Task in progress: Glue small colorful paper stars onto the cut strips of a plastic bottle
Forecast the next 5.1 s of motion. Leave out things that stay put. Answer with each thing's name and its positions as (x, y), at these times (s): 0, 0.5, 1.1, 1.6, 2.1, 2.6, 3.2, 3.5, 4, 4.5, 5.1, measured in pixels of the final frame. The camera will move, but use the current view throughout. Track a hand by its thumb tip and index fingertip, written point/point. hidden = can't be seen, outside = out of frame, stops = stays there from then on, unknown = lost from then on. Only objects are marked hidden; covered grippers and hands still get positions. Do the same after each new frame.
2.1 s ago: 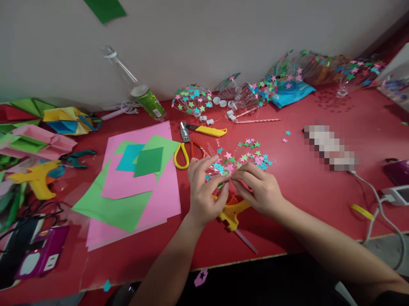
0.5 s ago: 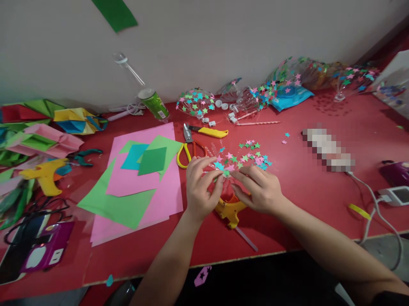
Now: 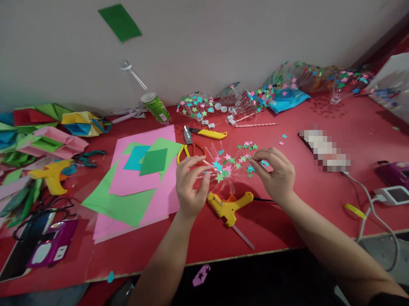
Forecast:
left hand: (207, 173)/(212, 168) (194, 164)/(196, 159) (194, 163)/(196, 156) (198, 158)/(200, 159) (206, 164)/(199, 155) (204, 165)/(196, 151) (224, 179)/(222, 177) (225, 180)/(227, 179) (217, 176)/(220, 174) stops
right hand: (253, 158)/(252, 164) (253, 154)/(265, 167) (242, 175)/(246, 172) (239, 174)/(240, 177) (233, 178)/(238, 181) (235, 178)/(240, 184) (236, 180)/(239, 183) (241, 175)/(233, 172) (234, 173)/(228, 170) (233, 175)/(225, 171) (233, 176)/(226, 175)

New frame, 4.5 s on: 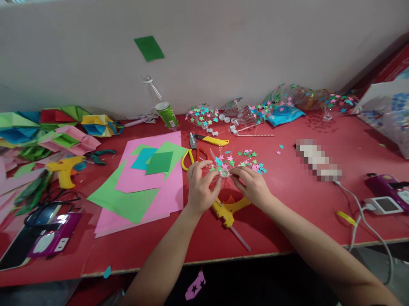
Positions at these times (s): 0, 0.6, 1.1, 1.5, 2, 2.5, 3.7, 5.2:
left hand: (220, 177)/(221, 175) (220, 176)/(221, 175) (221, 177)/(222, 175) (221, 178)/(222, 175) (228, 183)/(228, 178) (226, 182)/(228, 176) (224, 181)/(228, 176) (215, 173)/(211, 160)
right hand: (233, 176)/(226, 173) (233, 177)/(227, 176) (232, 178)/(227, 177) (235, 178)/(228, 173) (241, 171)/(234, 169) (238, 173)/(234, 171) (237, 175)/(234, 177) (241, 178)/(237, 178)

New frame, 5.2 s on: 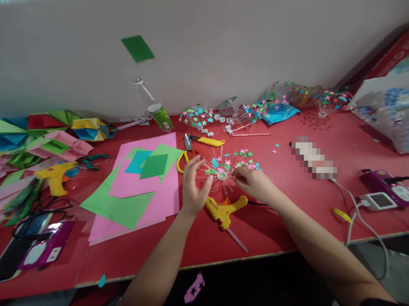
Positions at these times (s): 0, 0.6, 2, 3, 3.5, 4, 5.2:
clear plastic bottle top cut into strips with stars: (221, 172) (213, 168) stops
yellow hot glue gun: (224, 212) (224, 212) (224, 212) (229, 199) (233, 190) stops
green paper star: hidden (236, 170) (218, 187) (186, 169) (200, 174) stops
left hand: (210, 175)/(205, 162) (205, 171)/(200, 162) (218, 189)/(222, 192) (186, 171)/(189, 174) (200, 175)/(202, 181) stops
right hand: (237, 179)/(233, 179) (243, 173)/(234, 165) (227, 193)/(218, 188) (229, 203)/(227, 198) (228, 195)/(235, 199) (228, 195)/(236, 200) (229, 193)/(238, 198)

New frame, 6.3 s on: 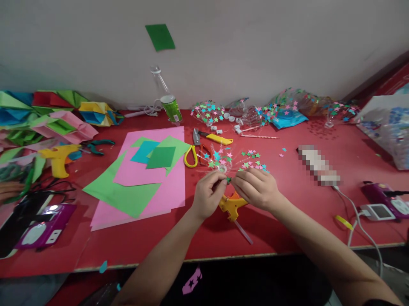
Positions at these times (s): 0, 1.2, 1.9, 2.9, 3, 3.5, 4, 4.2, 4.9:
green paper star: (229, 179) (233, 169) (232, 169) (231, 171) stops
left hand: (225, 179)/(226, 187) (228, 181)/(229, 167) (230, 182)/(232, 168) (231, 179)/(232, 174) (230, 179)/(232, 174) (230, 179)/(232, 172) (231, 179)/(232, 174) stops
right hand: (235, 185)/(230, 185) (236, 167)/(237, 172) (235, 168)/(238, 172) (236, 170)/(237, 173) (236, 169)/(237, 173) (232, 167)/(235, 171) stops

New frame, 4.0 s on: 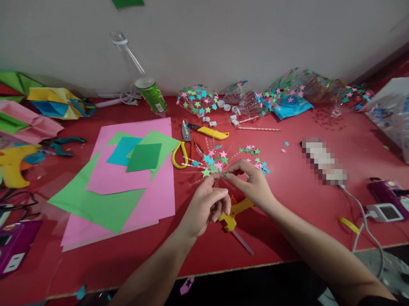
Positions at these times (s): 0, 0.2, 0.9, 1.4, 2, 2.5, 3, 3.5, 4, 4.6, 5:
left hand: (227, 188)/(228, 180) (227, 187)/(228, 180) (226, 187)/(226, 180) (227, 187)/(227, 181) (226, 187)/(227, 180) (227, 189)/(226, 177) (225, 192)/(228, 188) (207, 187)/(209, 177) (206, 185)/(218, 182) (210, 189)/(222, 186) (215, 198)/(231, 201)
right hand: (229, 174)/(229, 176) (229, 174)/(229, 176) (228, 175)/(230, 178) (227, 175)/(231, 180) (227, 175)/(229, 178) (237, 169)/(232, 170) (247, 164)/(242, 164) (256, 157)/(250, 158) (260, 161)/(257, 161) (254, 174)/(251, 173) (256, 162)/(253, 162)

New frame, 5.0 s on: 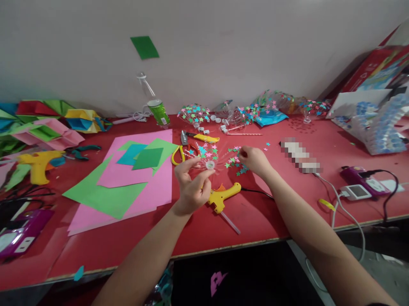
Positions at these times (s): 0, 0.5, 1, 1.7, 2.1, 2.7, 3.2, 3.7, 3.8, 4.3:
yellow hot glue gun: (219, 198) (219, 198) (219, 198) (216, 198) (214, 198) (227, 172) stops
blue paper star: (239, 153) (223, 168) (216, 177) (199, 162) (178, 151) (194, 157) stops
left hand: (203, 175)/(214, 171) (217, 181)/(221, 183) (214, 178)/(214, 191) (197, 164)/(198, 171) (181, 153)/(182, 161) (195, 158)/(196, 165) stops
right hand: (241, 156)/(239, 158) (227, 169)/(225, 172) (220, 175)/(218, 175) (228, 196)/(220, 192) (224, 197)/(216, 193) (217, 176)/(225, 180) stops

